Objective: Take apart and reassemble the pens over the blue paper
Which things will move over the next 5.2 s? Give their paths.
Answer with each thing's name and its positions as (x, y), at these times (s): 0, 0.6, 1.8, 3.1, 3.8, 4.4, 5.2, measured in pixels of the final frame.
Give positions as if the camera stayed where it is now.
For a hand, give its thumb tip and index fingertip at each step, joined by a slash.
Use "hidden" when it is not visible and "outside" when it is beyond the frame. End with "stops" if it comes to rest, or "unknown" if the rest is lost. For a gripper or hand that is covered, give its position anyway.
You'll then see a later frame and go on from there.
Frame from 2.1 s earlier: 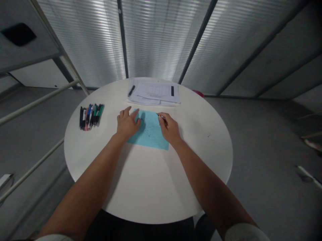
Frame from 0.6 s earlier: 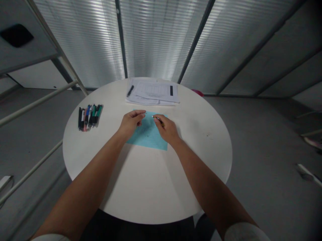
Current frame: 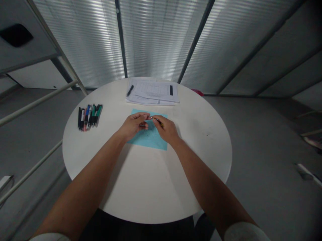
small silver pen tip: hidden hidden hidden hidden (129, 118) (132, 115) (148, 120)
left hand: (148, 116)/(149, 116) (148, 116)/(149, 116) (152, 120)/(149, 118) (137, 118)/(133, 107) (130, 119)/(128, 113) (137, 114)/(136, 114) (148, 120)/(146, 117)

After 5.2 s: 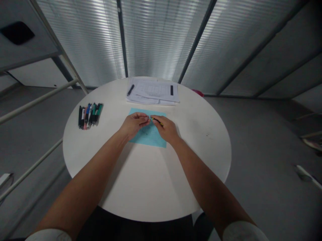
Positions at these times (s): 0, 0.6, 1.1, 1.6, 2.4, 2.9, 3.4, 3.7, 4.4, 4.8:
left hand: (148, 119)/(146, 116) (149, 118)/(146, 118) (151, 120)/(148, 120) (151, 121)/(150, 121) (152, 121)/(150, 123) (150, 117)/(147, 124) (150, 118)/(149, 119) (150, 117)/(147, 117) (149, 118)/(148, 115) (148, 115)/(146, 113)

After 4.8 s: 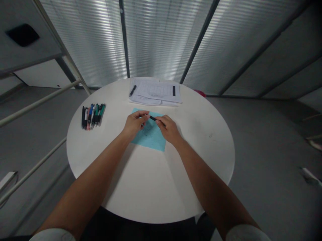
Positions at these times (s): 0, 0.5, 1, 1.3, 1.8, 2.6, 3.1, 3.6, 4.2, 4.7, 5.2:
yellow and black pen: (158, 120) (158, 121) (158, 121) (157, 121) (156, 120) (154, 119) (153, 119) (153, 117) (163, 115) (164, 116) (168, 119)
small silver pen tip: (149, 116) (150, 115) (150, 116) (148, 115) (147, 114) (144, 113) (142, 112) (140, 111) (151, 117) (150, 120) (154, 122)
left hand: (150, 117)/(149, 114) (151, 116)/(149, 113) (151, 117)/(149, 114) (149, 116)/(149, 114) (148, 115)/(147, 113) (145, 111)/(143, 112) (144, 111)/(142, 112) (143, 109)/(139, 112) (152, 118)/(149, 119) (151, 121)/(150, 121) (141, 124)/(144, 123)
right hand: (157, 121)/(153, 119) (155, 123)/(156, 120) (156, 122)/(154, 119) (156, 122)/(156, 122) (156, 122)/(155, 122) (156, 123)/(157, 120) (160, 119)/(156, 117) (157, 121)/(157, 118) (178, 108)/(166, 112) (180, 110)/(166, 111) (185, 110)/(174, 117)

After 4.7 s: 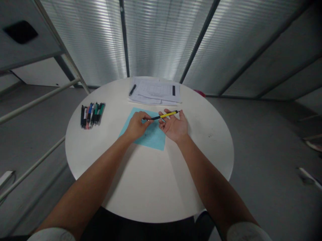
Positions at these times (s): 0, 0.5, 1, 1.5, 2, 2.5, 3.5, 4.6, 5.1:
yellow and black pen: (164, 116) (169, 119) (171, 119) (171, 116) (173, 123) (168, 125) (173, 122) stops
small silver pen tip: (150, 120) (155, 122) (159, 125) (156, 115) (158, 125) hidden hidden (171, 135) (171, 137)
left hand: (152, 121)/(150, 121) (141, 124)/(144, 123) stops
right hand: (181, 110)/(167, 111) (185, 110)/(175, 117) (186, 106)/(176, 116) (172, 109)/(167, 114) (161, 122)/(160, 125) (158, 127)/(158, 131) (162, 123)/(161, 129) (168, 116)/(171, 106) (168, 117)/(171, 106)

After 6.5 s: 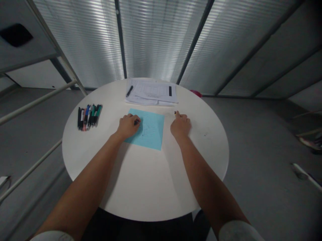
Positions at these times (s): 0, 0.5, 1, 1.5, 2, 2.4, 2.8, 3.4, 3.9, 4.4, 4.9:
yellow and black pen: (177, 116) (180, 116) (184, 117) (186, 124) stops
green and black pen: (97, 114) (97, 114) (97, 114) (97, 114) (97, 114) (97, 114) (103, 110) (106, 111) (107, 110) (115, 102) (151, 122)
left hand: (138, 123)/(140, 122) (138, 123)/(140, 122) (138, 123)/(140, 122) (138, 123)/(139, 121) (131, 119)/(132, 117) (109, 116)/(101, 114) (101, 116)/(99, 113) (103, 110)/(102, 115) (102, 113)/(101, 115) (112, 106)/(113, 106) (146, 122)/(146, 123)
right hand: (178, 121)/(177, 112) (182, 119)/(177, 116) (183, 120)/(181, 117) (171, 119)/(168, 113) (163, 122)/(159, 121) (163, 122)/(159, 121) (163, 122)/(159, 121) (163, 122)/(159, 121) (163, 122)/(159, 121) (164, 122)/(159, 121) (161, 120)/(159, 122)

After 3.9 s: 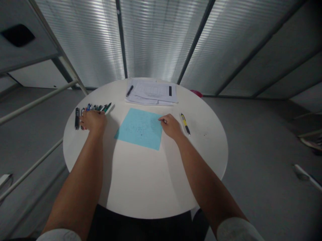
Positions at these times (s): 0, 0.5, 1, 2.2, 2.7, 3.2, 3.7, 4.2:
green and black pen: (107, 109) (114, 101) (149, 121) (150, 115) stops
left hand: (103, 112)/(101, 115) (112, 105)/(113, 106) (146, 121)/(146, 123) (138, 114)/(137, 115) (138, 114)/(137, 114) (138, 113)/(136, 115) stops
right hand: (163, 122)/(158, 121) (163, 122)/(158, 120) (160, 119)/(158, 122) (165, 113)/(163, 121) (164, 113)/(165, 122) (163, 114)/(164, 122) stops

